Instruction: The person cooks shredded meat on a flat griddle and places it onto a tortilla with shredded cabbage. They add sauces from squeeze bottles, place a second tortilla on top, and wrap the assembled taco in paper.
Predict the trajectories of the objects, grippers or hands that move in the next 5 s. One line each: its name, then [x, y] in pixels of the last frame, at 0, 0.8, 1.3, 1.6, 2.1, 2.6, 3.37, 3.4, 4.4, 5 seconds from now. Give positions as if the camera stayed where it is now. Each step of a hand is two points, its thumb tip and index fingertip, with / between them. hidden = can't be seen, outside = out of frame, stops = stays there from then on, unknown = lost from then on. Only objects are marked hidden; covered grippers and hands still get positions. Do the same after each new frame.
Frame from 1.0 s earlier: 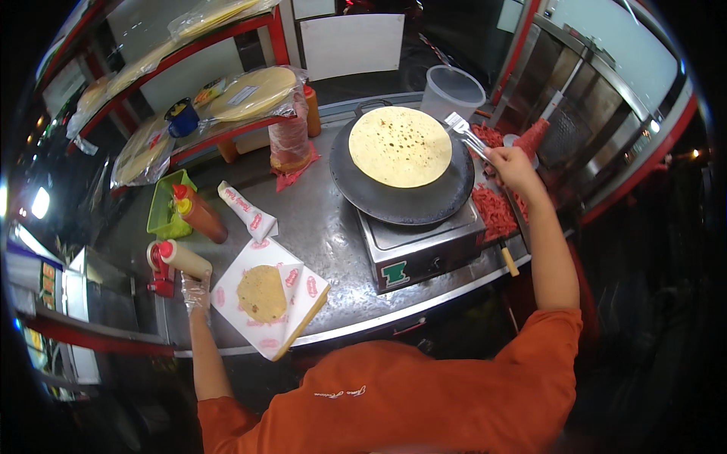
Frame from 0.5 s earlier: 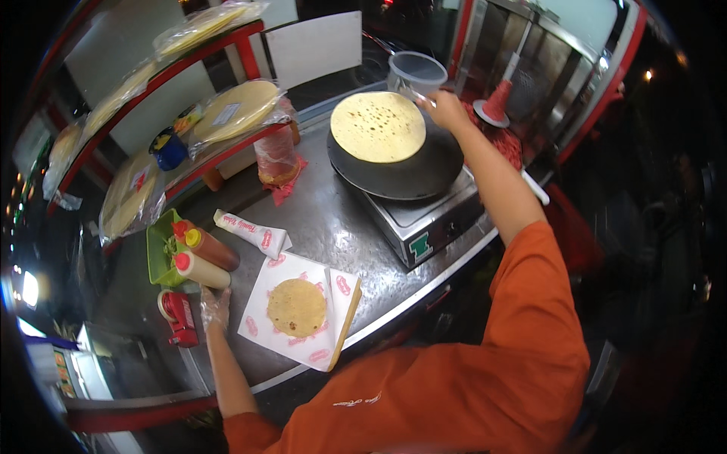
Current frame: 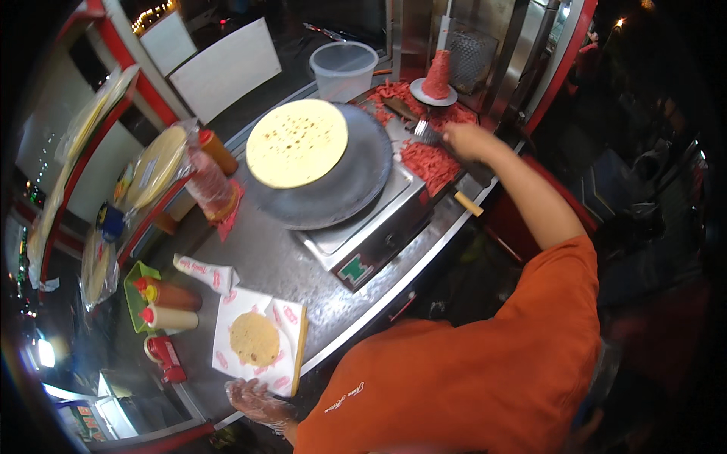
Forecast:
metal tongs: [432, 135] [387, 122] [356, 173] [392, 125] [419, 132] [374, 168] [384, 172] [388, 173] [230, 229] [313, 186]
blue mug of margarine: [110, 221] [110, 221] [110, 221] [110, 221] [110, 221] [110, 221] [110, 221] [110, 221] [200, 225] [169, 219]
bunch of red meat strips: [423, 154] [364, 141] [327, 197] [332, 190] stops
left hand: [244, 395]/[232, 383] [380, 323]/[371, 304] [378, 349]/[380, 335] [373, 350]/[378, 336] unknown
right hand: [443, 133]/[445, 133] [422, 135]/[410, 128] [381, 170]/[374, 158] [428, 132]/[420, 126] [438, 143]/[435, 138] [395, 171]/[392, 157] [399, 188]/[404, 172] [401, 188]/[406, 172] [263, 245]/[259, 227] [343, 224]/[338, 211]

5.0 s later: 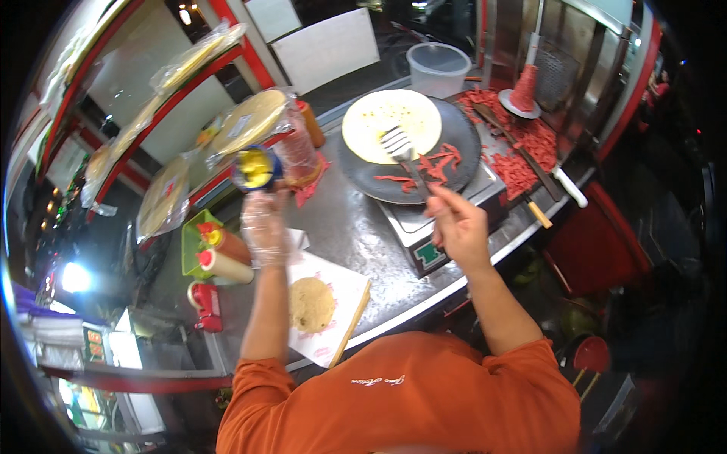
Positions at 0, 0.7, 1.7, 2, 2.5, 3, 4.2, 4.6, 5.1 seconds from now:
metal tongs: [409, 165] [481, 152] [464, 160] [485, 136] [458, 167] [414, 92] [452, 102] [408, 52] [468, 123]
large toasted tortilla: [392, 125] [392, 125] [392, 125] [392, 125] [392, 125] [386, 120] [408, 112] [380, 47] [391, 120]
blue mug of margarine: [257, 169] [197, 151] stops
left hand: [258, 193]/[268, 200] [184, 157]/[190, 159] [224, 310]/[214, 308] [246, 277]/[225, 268] [255, 279]/[239, 266] [252, 309]/[232, 302] [301, 338]/[296, 329] [295, 322]/[291, 314] [304, 329]/[303, 321]
right hand: [431, 204]/[427, 192] [493, 174]/[497, 158] [487, 172]/[485, 151] [491, 149]/[493, 128] [472, 178]/[475, 160] [431, 99]/[436, 107] [461, 101]/[468, 112] [437, 57]/[431, 44] [485, 118]/[494, 132]

